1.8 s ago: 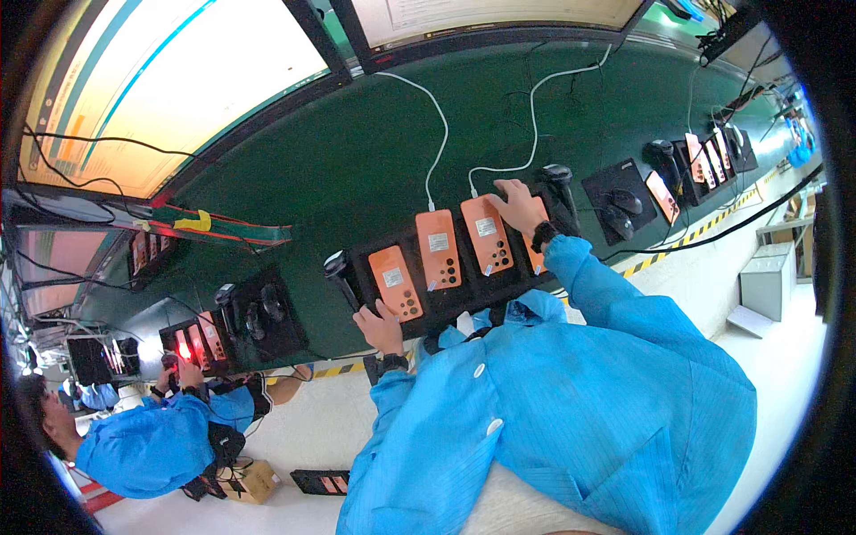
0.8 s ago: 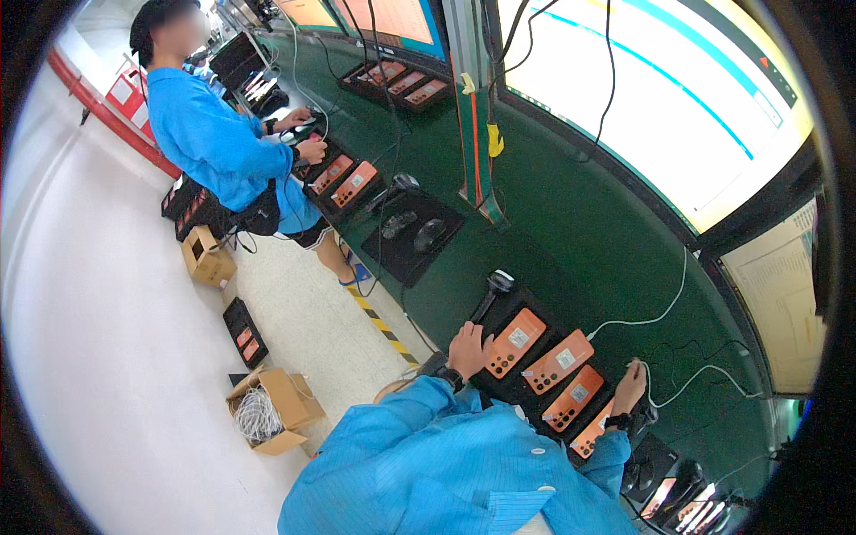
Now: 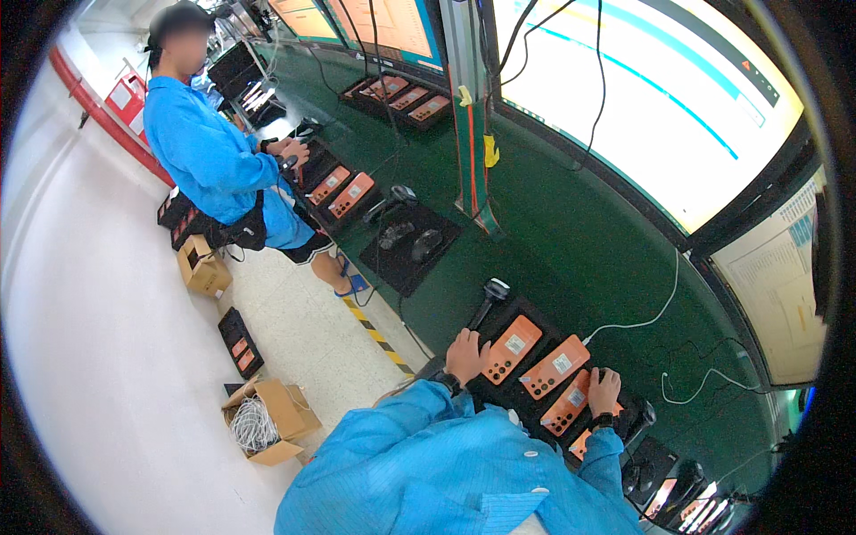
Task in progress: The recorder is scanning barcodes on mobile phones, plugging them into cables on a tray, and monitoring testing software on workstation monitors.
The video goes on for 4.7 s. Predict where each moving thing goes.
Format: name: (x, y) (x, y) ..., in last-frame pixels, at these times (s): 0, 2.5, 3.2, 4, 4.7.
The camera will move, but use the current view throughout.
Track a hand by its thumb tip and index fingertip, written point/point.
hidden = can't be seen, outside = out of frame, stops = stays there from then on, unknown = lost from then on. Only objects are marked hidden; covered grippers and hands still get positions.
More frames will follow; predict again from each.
left hand: (487, 344)/(476, 340) (480, 340)/(467, 325) outside/(602, 530) (696, 520)/(706, 508) (698, 514)/(712, 492)
right hand: (596, 372)/(604, 370) (504, 494)/(504, 487) outside (722, 493)/(717, 497) (727, 500)/(726, 502)

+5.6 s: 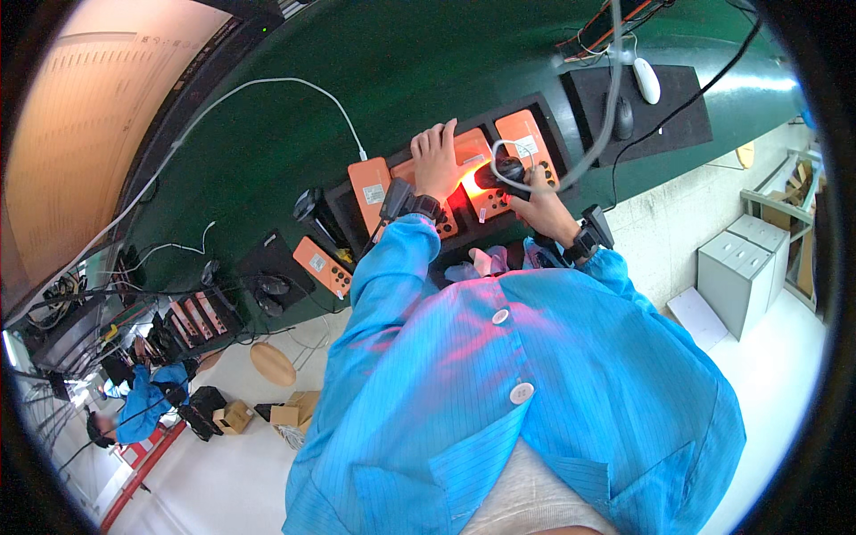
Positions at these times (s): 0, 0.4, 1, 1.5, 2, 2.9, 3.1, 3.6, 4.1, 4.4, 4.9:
white charging cable: (241, 87) (241, 87) (241, 87) (241, 87) (241, 87) (247, 137) (262, 142) (290, 159) (206, 199) (192, 198) (246, 132)
white charging cable: (588, 158) (588, 158) (560, 22) (530, 120) (544, 99) (502, 30) stops
black barcode scanner: (506, 177) (537, 139) (563, 111) stops
black barcode scanner: (318, 217) (318, 217) (318, 217) (318, 217) (318, 217) (317, 212) (325, 232) (413, 233) (419, 219) (321, 220) (326, 220)
orange phone: (372, 195) (372, 195) (372, 195) (372, 195) (372, 195) (382, 227) stops
orange phone: (477, 171) (477, 171) (485, 173) (494, 184) (490, 178) (471, 145) stops
left hand: (482, 162)/(452, 122) (479, 164)/(449, 129) (491, 171)/(483, 163) (500, 178)/(496, 164) (491, 173)/(479, 157) (334, 218)/(329, 214) (345, 241)/(337, 233) (428, 243)/(426, 242) (436, 228)/(411, 218) (339, 218)/(326, 227) (440, 195)/(412, 187)
right hand: (511, 201)/(527, 185) (539, 164)/(556, 150) (544, 127)/(541, 127) (494, 146)/(487, 143) (483, 145)/(479, 136) (353, 170)/(363, 171) (378, 157)/(384, 153) (425, 187)/(422, 156) (425, 181)/(419, 151) (423, 175)/(422, 154) (458, 166)/(455, 162)

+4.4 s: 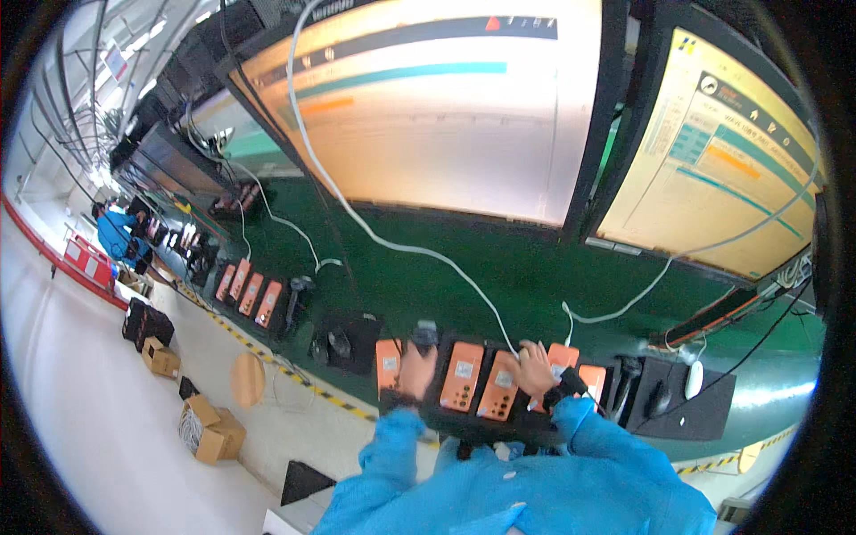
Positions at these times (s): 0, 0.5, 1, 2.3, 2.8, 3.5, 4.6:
white charging cable: (388, 243) (468, 249) (527, 250) (457, 301) hidden hidden hidden
orange phone: (500, 385) (504, 373) (514, 390) (449, 393) hidden hidden hidden
left hand: (437, 349)/(419, 346) (511, 388)/(499, 370) (512, 389)/(511, 379) (300, 424)/(303, 423) (264, 430)/(270, 432) (227, 332)/(232, 335) (233, 287)/(236, 284)
right hand: (510, 367)/(520, 354) (538, 377)/(537, 374) (534, 360)/(531, 355) (302, 433)/(308, 431) (259, 273)/(269, 272) (254, 258)/(260, 260) (251, 270)/(256, 274)

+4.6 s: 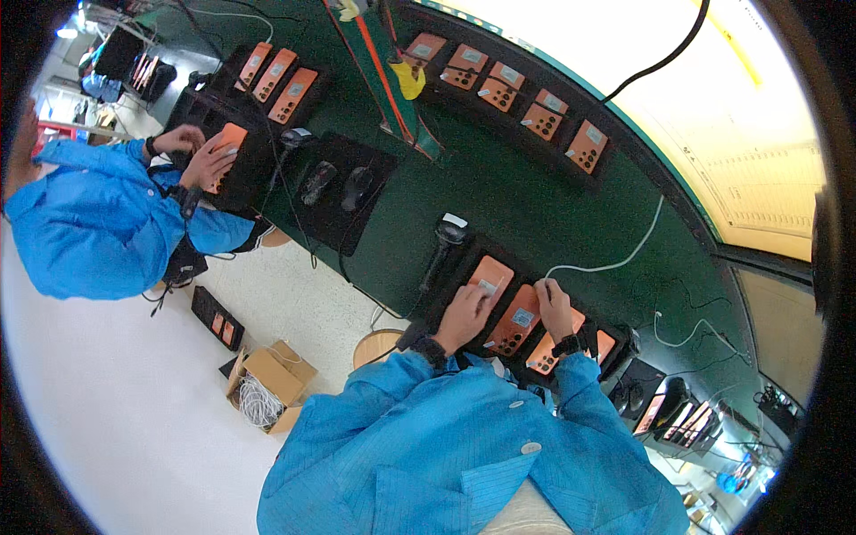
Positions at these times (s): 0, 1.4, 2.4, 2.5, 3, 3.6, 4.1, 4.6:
black barcode scanner: (626, 348) (626, 348) (626, 348) (627, 357) (624, 386) (619, 395) (632, 372) (640, 364)
black phone tray: (523, 104) (545, 135) (535, 330) stops
orange phone: (587, 146) (611, 188) (587, 361) stops
orange phone: (464, 67) (487, 90) (475, 296) stops
left hand: (486, 299)/(486, 288) (527, 269)/(524, 254) (448, 321)/(443, 302) (494, 333)/(497, 315) (591, 352)/(612, 319) (592, 347)/(612, 318) (585, 360)/(599, 331) (592, 347)/(597, 325)
right hand: (545, 284)/(544, 286) (624, 212)/(619, 203) (592, 384)/(602, 378) (605, 375)/(619, 373) (606, 385)/(609, 381) (585, 393)/(583, 392) (602, 366)/(606, 363) (647, 320)/(644, 318)

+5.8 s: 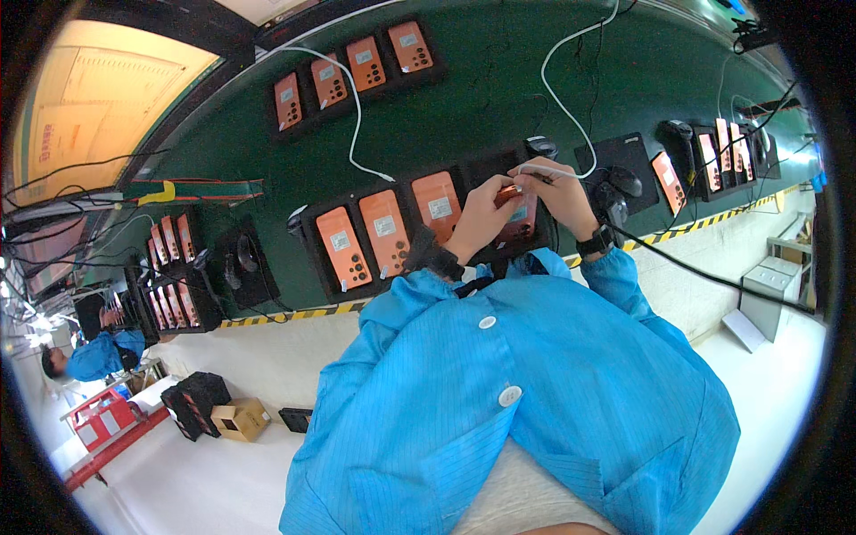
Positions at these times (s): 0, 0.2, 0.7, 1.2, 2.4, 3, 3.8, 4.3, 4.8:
white charging cable: (554, 94) (552, 99) (546, 99) (545, 83) (547, 70) stops
white charging cable: (357, 104) (357, 104) (357, 104) (357, 104) (347, 131) (335, 145) (359, 116) (360, 122) (315, 158)
black barcode scanner: (300, 230) (300, 230) (300, 230) (300, 230) (306, 266) (327, 271) (294, 222) stops
orange phone: (516, 214) (519, 214) (519, 217) (513, 202) (501, 189) stops
left hand: (520, 201)/(517, 185) (521, 201)/(517, 185) (522, 204)/(515, 189) (433, 217)/(427, 207) (320, 277)/(320, 278) (342, 287)/(347, 288) (318, 247)/(300, 236) (357, 237)/(345, 227) (341, 245)/(341, 238)
right hand: (522, 181)/(517, 175) (522, 177)/(516, 171) (520, 184)/(515, 176) (508, 167)/(504, 151) (367, 208)/(368, 191) (353, 236)/(358, 213) (377, 219)/(377, 216) (360, 201)/(370, 202) (321, 224)/(332, 221)

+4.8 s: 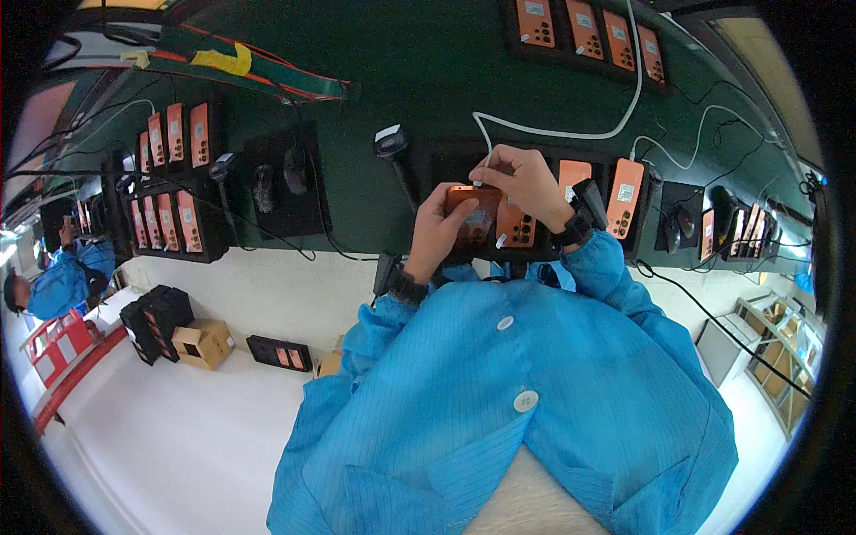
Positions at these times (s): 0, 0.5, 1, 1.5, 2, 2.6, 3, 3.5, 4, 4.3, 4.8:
white charging cable: (602, 135) (564, 122) (500, 54) stops
orange phone: hidden hidden (756, 230) (756, 230) (756, 230) (756, 230) (756, 230) (756, 230) (745, 233) (743, 231) (738, 226)
orange phone: (472, 218) (467, 210) (483, 185) stops
left hand: (473, 203)/(469, 193) (467, 182)/(464, 172) (555, 238)/(557, 232) (645, 312)/(642, 304) (695, 320)/(690, 314) (733, 316)/(731, 304) (742, 306)/(739, 295) (731, 331)/(727, 324) (724, 285)/(716, 283) (718, 259)/(711, 257) (720, 258)/(717, 254)
right hand: (476, 175)/(481, 174) (472, 171)/(479, 159) (581, 297)/(575, 285) (658, 330)/(652, 318) (697, 343)/(691, 337) (740, 298)/(735, 291) (748, 298)/(743, 291) (749, 213)/(750, 206) (751, 210)/(749, 214) (752, 210)/(751, 213) (755, 196)/(755, 194)

